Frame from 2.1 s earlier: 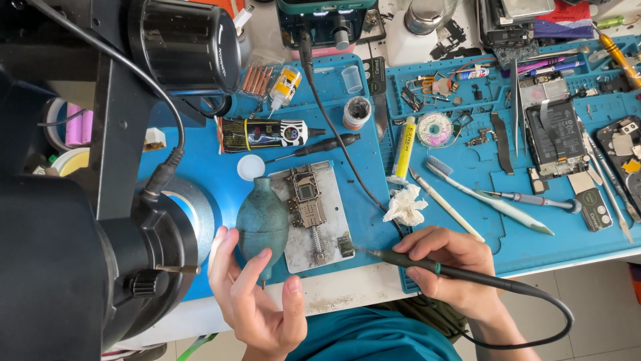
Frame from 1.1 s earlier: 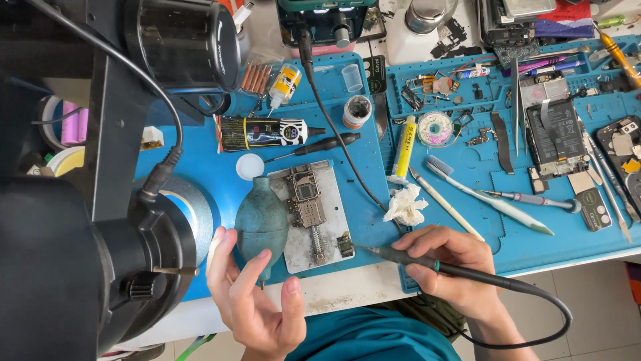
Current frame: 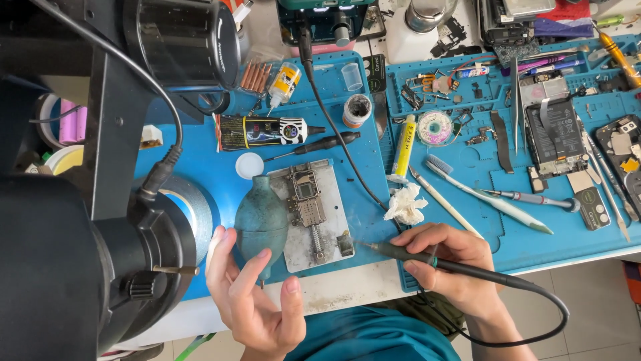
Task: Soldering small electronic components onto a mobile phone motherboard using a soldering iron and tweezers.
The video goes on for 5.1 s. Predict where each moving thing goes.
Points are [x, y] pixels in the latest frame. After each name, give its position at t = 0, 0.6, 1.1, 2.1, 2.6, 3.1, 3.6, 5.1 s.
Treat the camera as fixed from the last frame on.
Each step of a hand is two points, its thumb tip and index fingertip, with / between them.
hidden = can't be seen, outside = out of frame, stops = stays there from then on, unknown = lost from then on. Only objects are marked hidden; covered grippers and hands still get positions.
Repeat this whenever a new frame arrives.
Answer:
black and green soldering iron: [431, 261] [435, 266] [435, 267] [436, 268] [434, 268] [429, 270] [424, 272] [422, 278]
right hand: [407, 263]/[412, 253] [411, 269]/[414, 259] [411, 269]/[415, 261] [408, 269]/[414, 259] [408, 268]/[412, 258] [406, 272]/[408, 261] [401, 275]/[405, 263] [398, 281]/[403, 269]

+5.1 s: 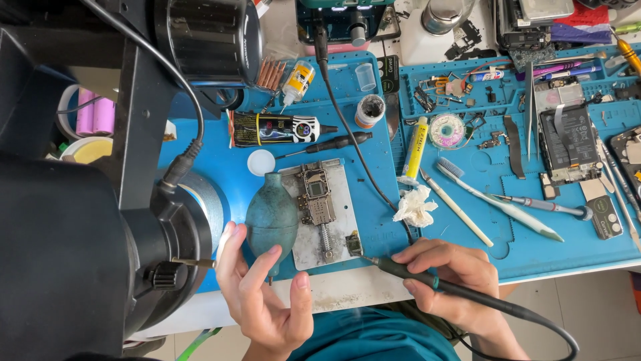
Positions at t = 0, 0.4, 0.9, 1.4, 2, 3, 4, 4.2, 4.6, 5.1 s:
black and green soldering iron: [432, 281] [430, 287] [432, 287] [431, 288] [431, 287] [430, 284] [433, 284] [437, 282] [452, 274] [470, 272]
left hand: [297, 277]/[278, 253] [297, 277]/[278, 254] [296, 278]/[277, 254] [297, 277]/[278, 255] [297, 278]/[278, 254] [298, 277]/[279, 255] [298, 276]/[279, 255] [298, 277]/[280, 255] [320, 275]/[313, 263] [352, 255]/[361, 252]
right hand: [407, 282]/[412, 271] [403, 286]/[410, 278] [404, 286]/[412, 276] [405, 286]/[412, 277] [405, 283]/[411, 274] [404, 282]/[409, 273] [406, 282]/[411, 272] [412, 281]/[417, 270] [426, 270]/[436, 260] [443, 265]/[452, 253]

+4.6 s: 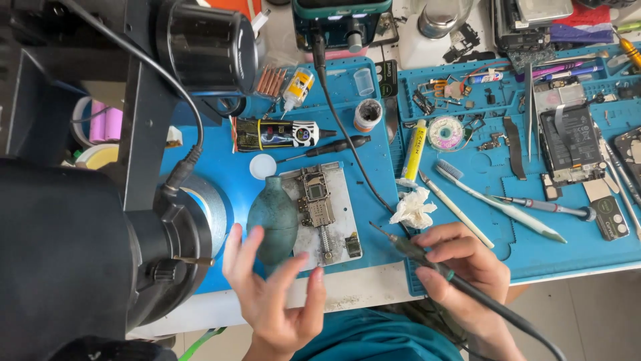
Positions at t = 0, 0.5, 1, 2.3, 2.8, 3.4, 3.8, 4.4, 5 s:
black and green soldering iron: [446, 273] [463, 271] [466, 269] [464, 270] [463, 273] [447, 258] [424, 233] stops
left hand: [314, 273]/[308, 262] [347, 254]/[356, 251] [346, 254]/[366, 250] [362, 256]/[347, 273] [359, 263]/[347, 286] [342, 259]/[328, 262] [337, 262]/[323, 261] [321, 271]/[322, 258] [317, 272]/[321, 257]
right hand: [420, 269]/[430, 259] [437, 264]/[446, 252] [438, 261]/[447, 251] [438, 263]/[446, 252] [432, 267]/[443, 257] [414, 274]/[418, 256] [394, 250]/[397, 237] [390, 249]/[394, 237] [389, 251]/[393, 238]

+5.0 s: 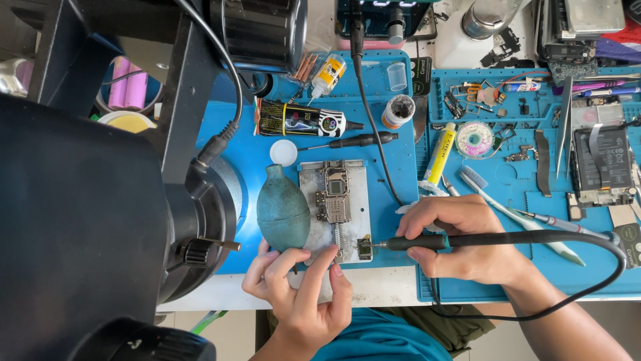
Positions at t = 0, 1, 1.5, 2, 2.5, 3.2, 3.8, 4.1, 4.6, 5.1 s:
black and green soldering iron: [443, 242] [608, 198] outside [554, 165] [573, 147] [454, 301] [484, 260] [462, 236] [453, 245] [453, 244]
long silver tweezers: [565, 125] [565, 125] [565, 125] [565, 125] [567, 104] [380, 310] [345, 305] stops
left hand: [332, 266]/[337, 252] [322, 275]/[312, 270] unknown
right hand: [407, 253]/[413, 241] [582, 237]/[566, 201] [599, 194]/[617, 205] [563, 149]/[564, 144] [565, 139]/[578, 130] [408, 310]/[434, 323] [449, 261]/[442, 252] [426, 246]/[431, 231] [429, 252]/[424, 239] [426, 251]/[425, 241]

